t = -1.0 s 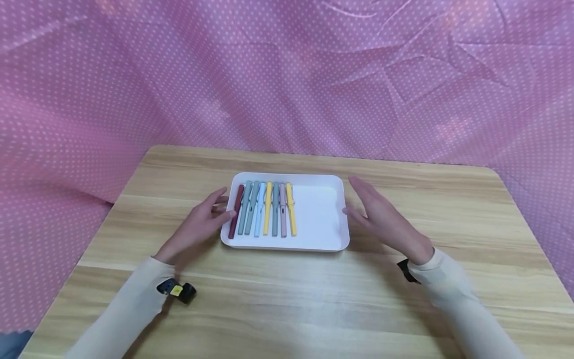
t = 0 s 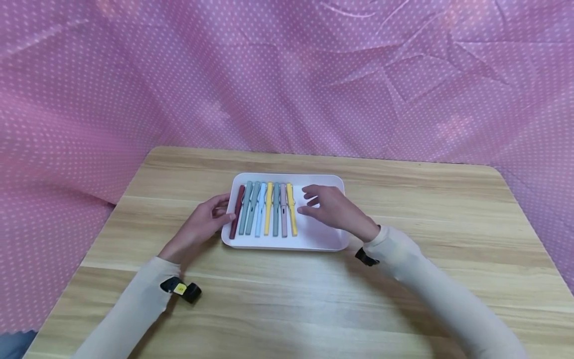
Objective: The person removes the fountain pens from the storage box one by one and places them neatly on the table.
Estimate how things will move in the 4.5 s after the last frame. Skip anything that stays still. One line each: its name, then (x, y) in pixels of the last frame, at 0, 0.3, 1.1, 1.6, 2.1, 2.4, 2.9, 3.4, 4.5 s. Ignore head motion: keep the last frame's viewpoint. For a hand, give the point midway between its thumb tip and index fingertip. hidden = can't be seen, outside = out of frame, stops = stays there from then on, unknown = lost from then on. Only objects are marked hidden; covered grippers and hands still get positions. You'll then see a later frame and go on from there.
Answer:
yellow fountain pen: (292, 208) (292, 208) (292, 209) (294, 208) (295, 208) (297, 208) (303, 200) (319, 187) (365, 187)
right hand: (296, 199) (290, 199) (287, 216) (289, 214) (291, 214) (293, 214) (298, 206) (314, 195) (359, 193)

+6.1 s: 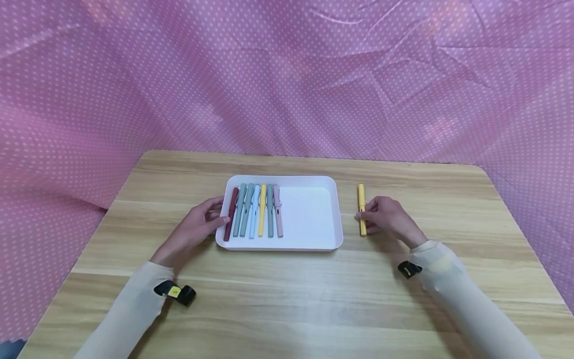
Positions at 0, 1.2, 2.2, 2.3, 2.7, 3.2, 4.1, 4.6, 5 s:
yellow fountain pen: (362, 209) (364, 214) (352, 203) stops
right hand: (357, 215) (357, 219) (369, 207) (369, 203) (357, 190) (326, 177) (275, 186) (274, 203) (274, 210)

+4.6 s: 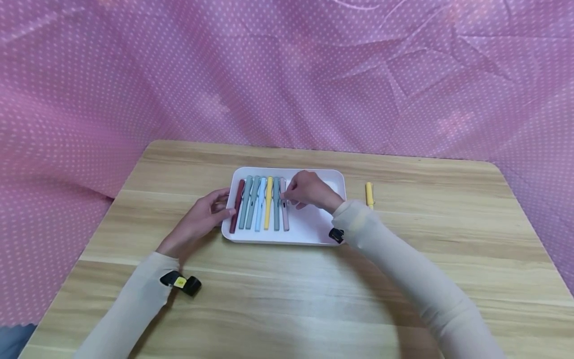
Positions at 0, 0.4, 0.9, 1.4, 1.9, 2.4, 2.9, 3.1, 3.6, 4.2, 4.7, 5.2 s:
dusty pink fountain pen: (284, 204) (285, 204) (287, 203) (288, 203) (288, 201) (286, 197) (285, 189) (286, 188) (298, 184) (314, 183) (337, 185) (361, 191)
right hand: (281, 198) (280, 204) (281, 205) (282, 204) (284, 202) (283, 199) (281, 191) (282, 190) (293, 186) (310, 186) (333, 186) (356, 192)

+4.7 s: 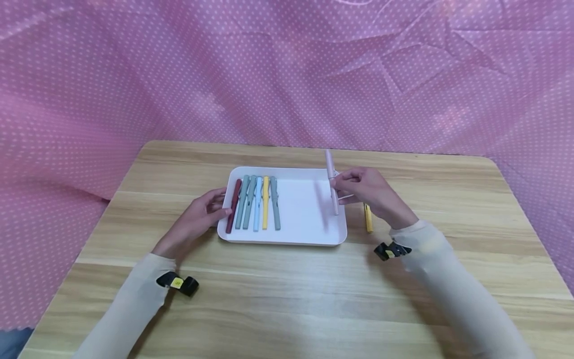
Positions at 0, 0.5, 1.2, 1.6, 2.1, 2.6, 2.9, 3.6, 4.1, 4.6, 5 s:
dusty pink fountain pen: (333, 182) (357, 189) (380, 197) (385, 203) (384, 208) stops
right hand: (328, 184) (352, 189) (375, 197) (381, 204) (380, 210) (381, 211) (381, 212) (381, 212) (381, 213) (382, 212) (386, 213)

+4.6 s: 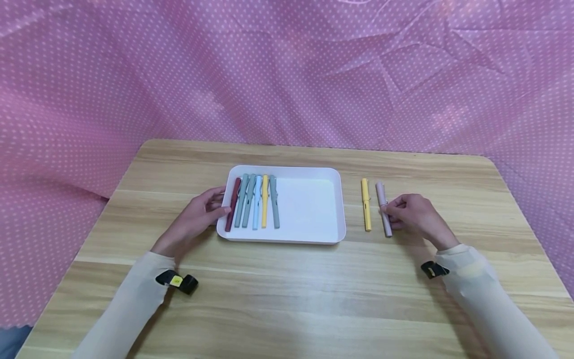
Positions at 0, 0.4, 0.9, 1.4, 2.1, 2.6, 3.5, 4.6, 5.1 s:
right hand: (381, 211) (384, 211) (388, 210) (395, 203) (392, 191) (384, 183) (348, 165) (282, 182) (275, 192)

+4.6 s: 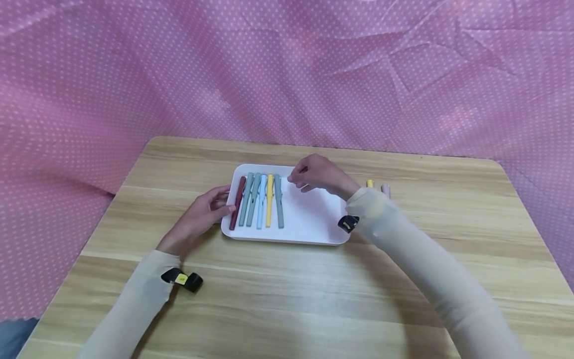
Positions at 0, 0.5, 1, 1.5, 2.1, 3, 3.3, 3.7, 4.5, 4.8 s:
right hand: (286, 180) (279, 190) (280, 195) (279, 200) (275, 200) (277, 200) stops

